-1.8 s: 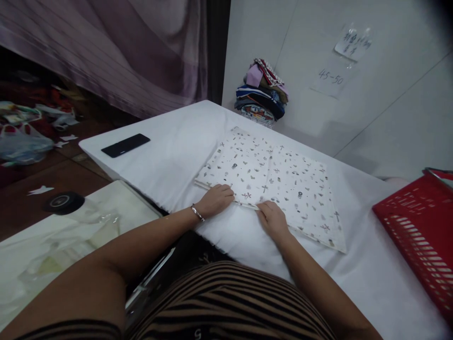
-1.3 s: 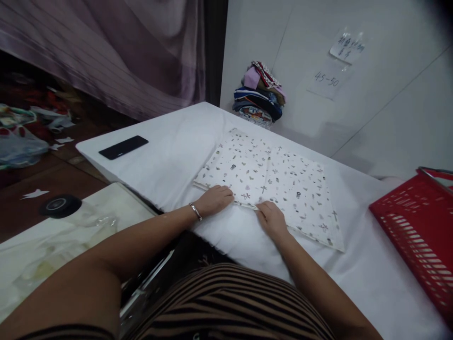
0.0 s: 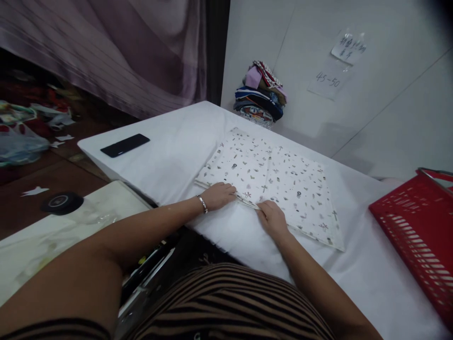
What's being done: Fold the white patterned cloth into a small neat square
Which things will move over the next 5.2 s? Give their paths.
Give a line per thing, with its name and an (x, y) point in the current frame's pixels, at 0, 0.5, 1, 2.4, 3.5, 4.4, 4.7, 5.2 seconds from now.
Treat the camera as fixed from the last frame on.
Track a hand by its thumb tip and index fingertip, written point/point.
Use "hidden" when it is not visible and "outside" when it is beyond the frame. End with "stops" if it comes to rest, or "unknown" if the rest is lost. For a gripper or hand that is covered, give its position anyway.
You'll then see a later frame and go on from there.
left hand: (233, 199)/(232, 200) (231, 198)/(230, 200) (230, 198)/(230, 200) (236, 201)/(243, 198) (237, 200)/(240, 200) (224, 198)/(229, 195) (201, 189)/(206, 185) (207, 186)/(209, 188)
right hand: (259, 209)/(255, 206) (259, 209)/(255, 207) (258, 210)/(255, 207) (257, 211)/(252, 208) (252, 208)/(246, 204) (240, 202)/(241, 203) stops

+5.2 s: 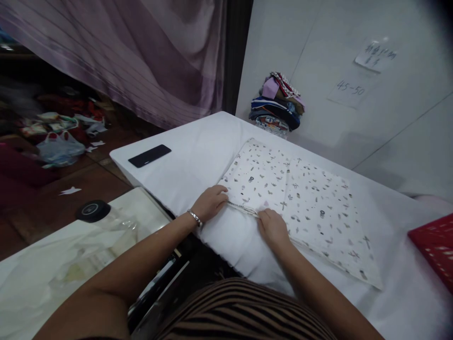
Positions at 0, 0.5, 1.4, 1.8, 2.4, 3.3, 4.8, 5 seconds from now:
left hand: (225, 200)/(227, 202) (235, 201)/(234, 204) (245, 209)/(246, 210) (252, 212)/(250, 213) (251, 212)/(251, 214) (237, 205)/(239, 206) (240, 206)/(237, 208) (239, 207)/(235, 208)

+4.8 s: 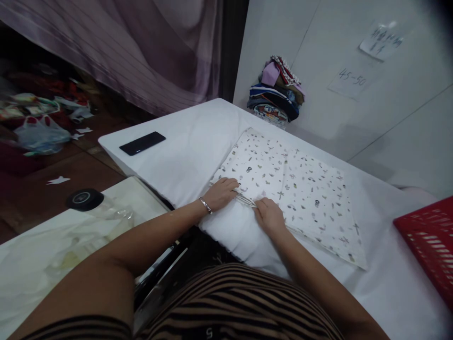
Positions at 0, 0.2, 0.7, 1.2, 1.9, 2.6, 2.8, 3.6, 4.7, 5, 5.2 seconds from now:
left hand: (237, 195)/(235, 197) (236, 196)/(233, 198) (235, 197)/(232, 199) (233, 196)/(230, 198) (229, 200)/(231, 201) (230, 201)/(237, 200) (230, 200)/(239, 198) (213, 186)/(216, 185) (212, 190)/(215, 192) (217, 191)/(217, 192) (217, 192)/(215, 194)
right hand: (255, 208)/(254, 206) (255, 207)/(254, 206) (255, 208)/(255, 206) (255, 208)/(254, 207) (254, 210)/(248, 204) (250, 209)/(245, 202) (242, 206)/(238, 200) (235, 203)/(234, 201) stops

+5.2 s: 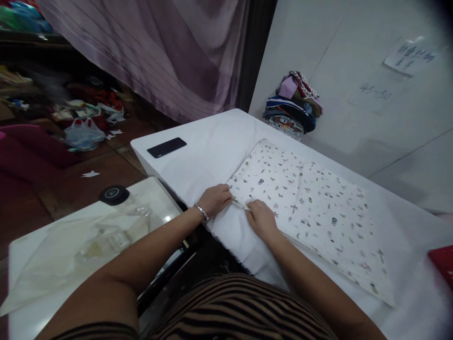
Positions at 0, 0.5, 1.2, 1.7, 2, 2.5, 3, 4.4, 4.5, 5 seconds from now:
left hand: (232, 199)/(229, 201) (233, 198)/(231, 200) (233, 200)/(230, 204) (230, 200)/(238, 195) (232, 201)/(236, 201) (232, 204)/(236, 202) (231, 200)/(234, 202) stops

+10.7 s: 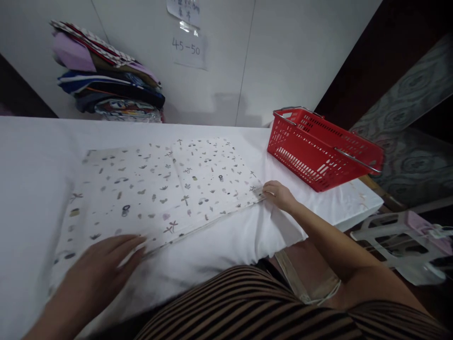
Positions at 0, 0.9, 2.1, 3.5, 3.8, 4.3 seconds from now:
right hand: (264, 194)/(261, 194) (257, 200)/(253, 199) (257, 198)/(252, 197) (262, 199)/(257, 197) (270, 196)/(262, 190) (262, 190)/(267, 191)

